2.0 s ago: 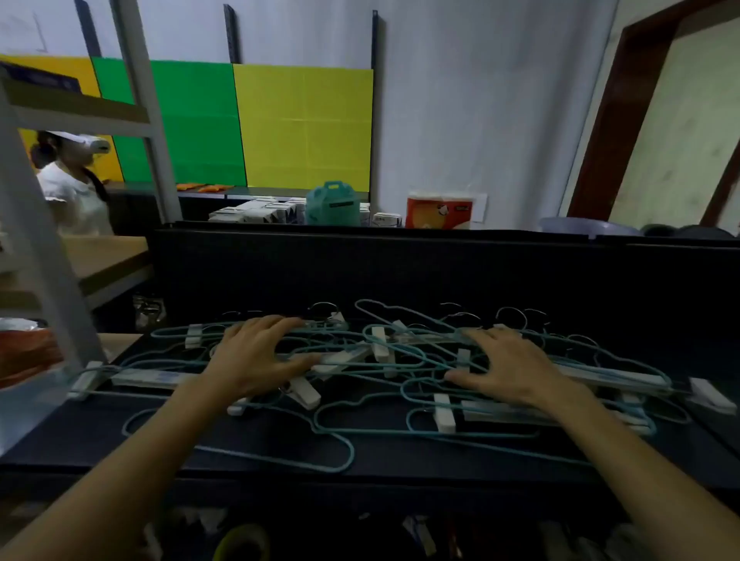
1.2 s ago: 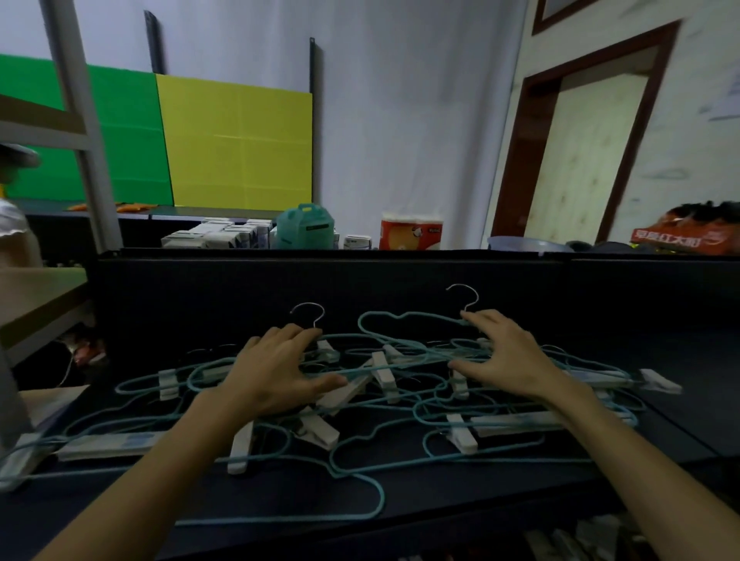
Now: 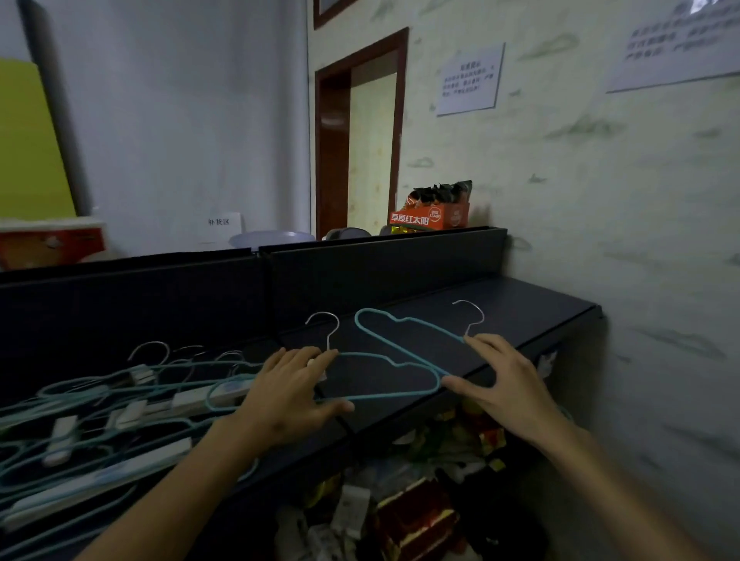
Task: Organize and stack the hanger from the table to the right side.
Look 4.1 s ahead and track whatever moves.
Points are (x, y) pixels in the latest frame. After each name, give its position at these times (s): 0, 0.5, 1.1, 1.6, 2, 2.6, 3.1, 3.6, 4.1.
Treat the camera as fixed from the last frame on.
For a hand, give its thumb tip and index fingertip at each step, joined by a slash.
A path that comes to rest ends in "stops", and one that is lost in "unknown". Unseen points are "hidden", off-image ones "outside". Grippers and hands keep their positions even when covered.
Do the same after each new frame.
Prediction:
teal wire hanger: (326, 377) (364, 337) (361, 346) (363, 343) stops
teal wire hanger: (457, 361) (454, 321) (440, 308) (435, 320) (386, 334) (366, 338) (365, 339) (358, 335) (358, 335)
left hand: (354, 403)/(338, 339) (386, 346)/(373, 307) (382, 345)/(367, 320) (377, 337)/(358, 313) (320, 336)/(301, 320) (299, 338)/(288, 324) (297, 336)/(286, 321) (297, 344)/(271, 328) outside
right hand: (445, 377)/(461, 333) (445, 325)/(455, 296) (441, 305)/(439, 289) (440, 317)/(433, 300) (381, 337)/(378, 307) (365, 341)/(361, 315) (365, 344)/(361, 314) (342, 334)/(331, 305) (243, 481)/(200, 430)

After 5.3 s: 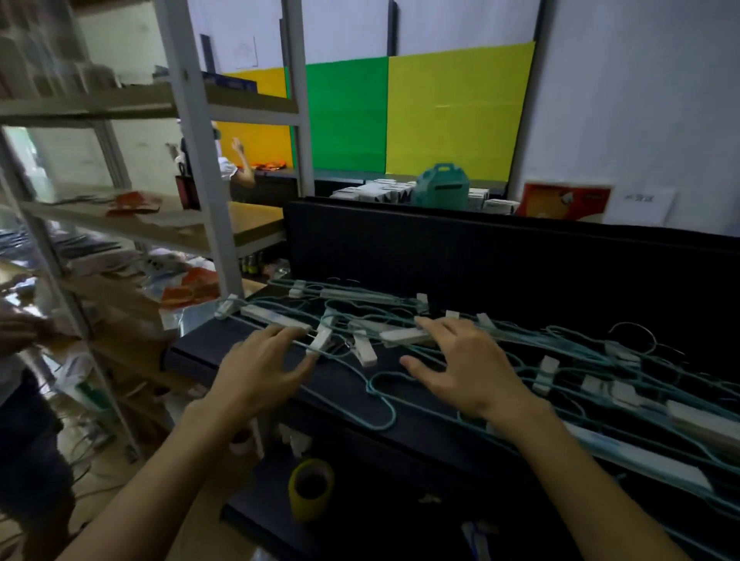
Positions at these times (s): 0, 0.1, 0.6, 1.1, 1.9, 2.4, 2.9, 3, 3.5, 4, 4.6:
teal wire hanger: (341, 298) (341, 298) (341, 298) (347, 298) (351, 283) (357, 289) (352, 290) (348, 288) (341, 292) (340, 291) (322, 293)
left hand: (321, 350)/(310, 324) (328, 330)/(319, 308) (330, 285)/(331, 266) (338, 296)/(338, 278) (340, 283)/(337, 264) (348, 288)/(342, 269) (341, 291)/(338, 271) (339, 290)/(335, 269) (328, 294)/(330, 273) (327, 296)/(326, 273) (302, 291)/(307, 272)
right hand: (401, 354)/(415, 308) (411, 347)/(426, 305) (392, 322)/(420, 296) (389, 334)/(421, 311) (388, 340)/(423, 304) (485, 328)/(533, 315) (463, 314)/(499, 295) (458, 312)/(494, 288) (398, 336)/(428, 298) (382, 351)/(416, 301) (384, 342)/(416, 294)

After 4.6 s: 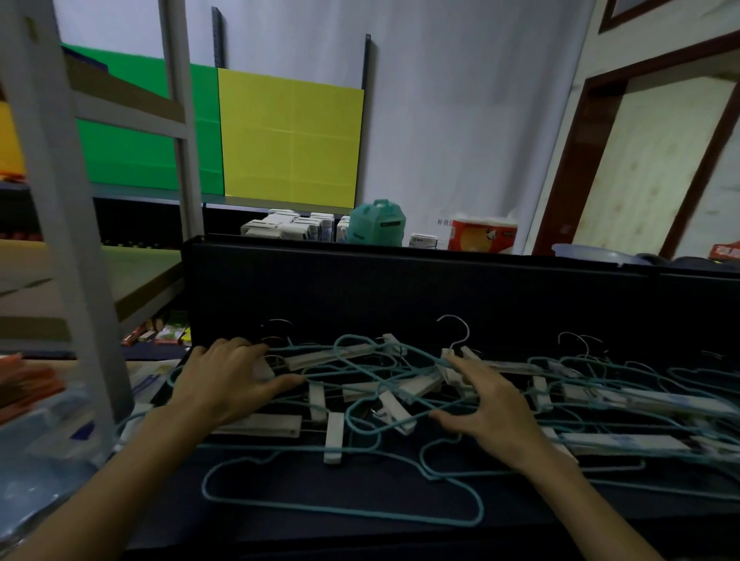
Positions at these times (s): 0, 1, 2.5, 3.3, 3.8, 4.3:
teal wire hanger: (287, 364) (459, 347) outside (685, 399) (678, 399) (679, 398)
teal wire hanger: (439, 387) (659, 414) outside outside outside outside
left hand: (305, 375)/(268, 342) (492, 391)/(460, 317) outside outside outside/(736, 370) outside/(727, 356)
right hand: (428, 412)/(441, 348) (637, 443)/(663, 369) outside outside outside outside

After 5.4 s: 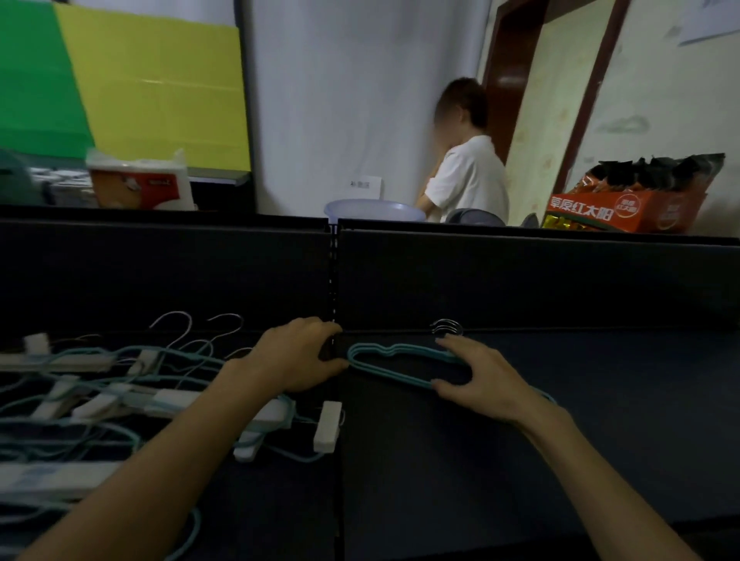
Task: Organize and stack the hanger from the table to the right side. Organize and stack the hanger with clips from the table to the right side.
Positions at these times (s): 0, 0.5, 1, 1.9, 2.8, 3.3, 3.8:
left hand: (351, 358)/(345, 322) (238, 461)/(200, 422) unknown
right hand: (430, 383)/(433, 333) (322, 426)/(318, 353) outside outside outside outside outside

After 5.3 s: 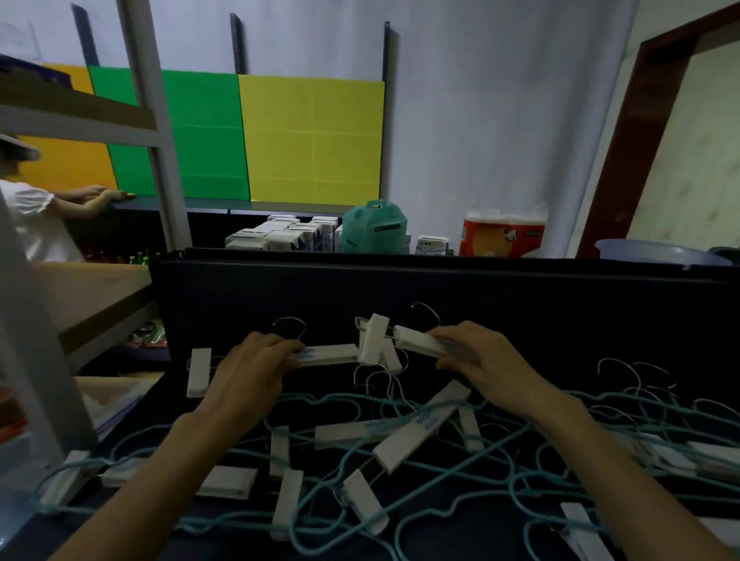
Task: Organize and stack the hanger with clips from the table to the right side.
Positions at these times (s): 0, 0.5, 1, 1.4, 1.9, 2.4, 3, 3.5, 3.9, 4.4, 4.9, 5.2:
white clip hanger: (295, 357) (286, 375) (274, 370) (334, 362) (712, 463) outside outside outside outside outside outside outside
white clip hanger: (445, 348) (429, 389) (418, 433) (500, 476) outside hidden hidden hidden outside outside outside outside
left hand: (292, 356)/(302, 336) (283, 366)/(297, 350) (260, 368)/(274, 347) (318, 366)/(331, 344) (683, 470)/(720, 440) outside outside outside outside outside outside outside
right hand: (434, 357)/(423, 329) (417, 383)/(404, 357) (400, 430)/(395, 398) (482, 476)/(477, 429) outside unknown

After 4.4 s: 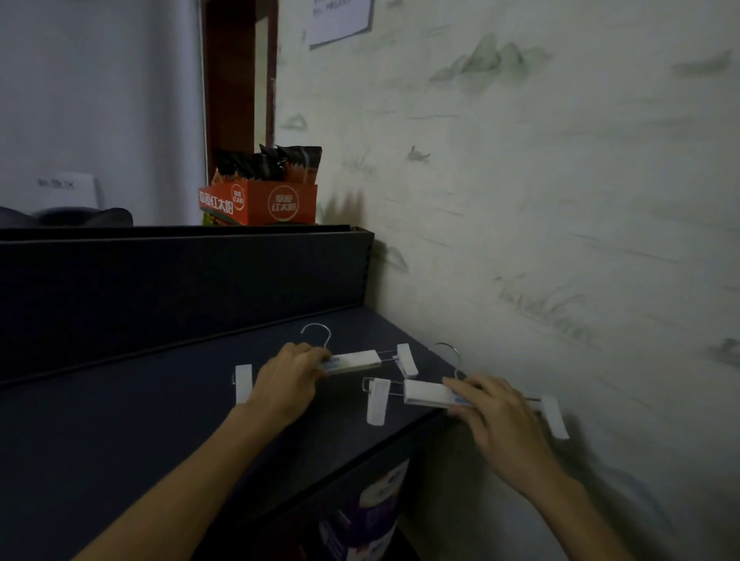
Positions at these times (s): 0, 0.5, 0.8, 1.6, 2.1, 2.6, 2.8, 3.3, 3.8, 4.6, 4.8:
white clip hanger: (325, 365) (337, 332) (349, 322) (357, 321) (357, 321) (357, 321) (357, 321) hidden hidden hidden hidden
white clip hanger: (460, 398) (425, 355) (413, 338) (369, 316) (365, 318) (365, 321) (365, 321) hidden hidden hidden hidden
left hand: (324, 363)/(332, 343) (338, 328)/(341, 316) (349, 321)/(352, 308) (285, 324)/(276, 307) (272, 347)/(261, 331) (213, 403)/(186, 382) (118, 491)/(80, 467) unknown
right hand: (452, 410)/(445, 381) (417, 361)/(409, 340) (405, 343)/(397, 323) (360, 321)/(348, 303) (354, 322)/(342, 301) (288, 347)/(280, 315) (224, 412)/(217, 360) unknown

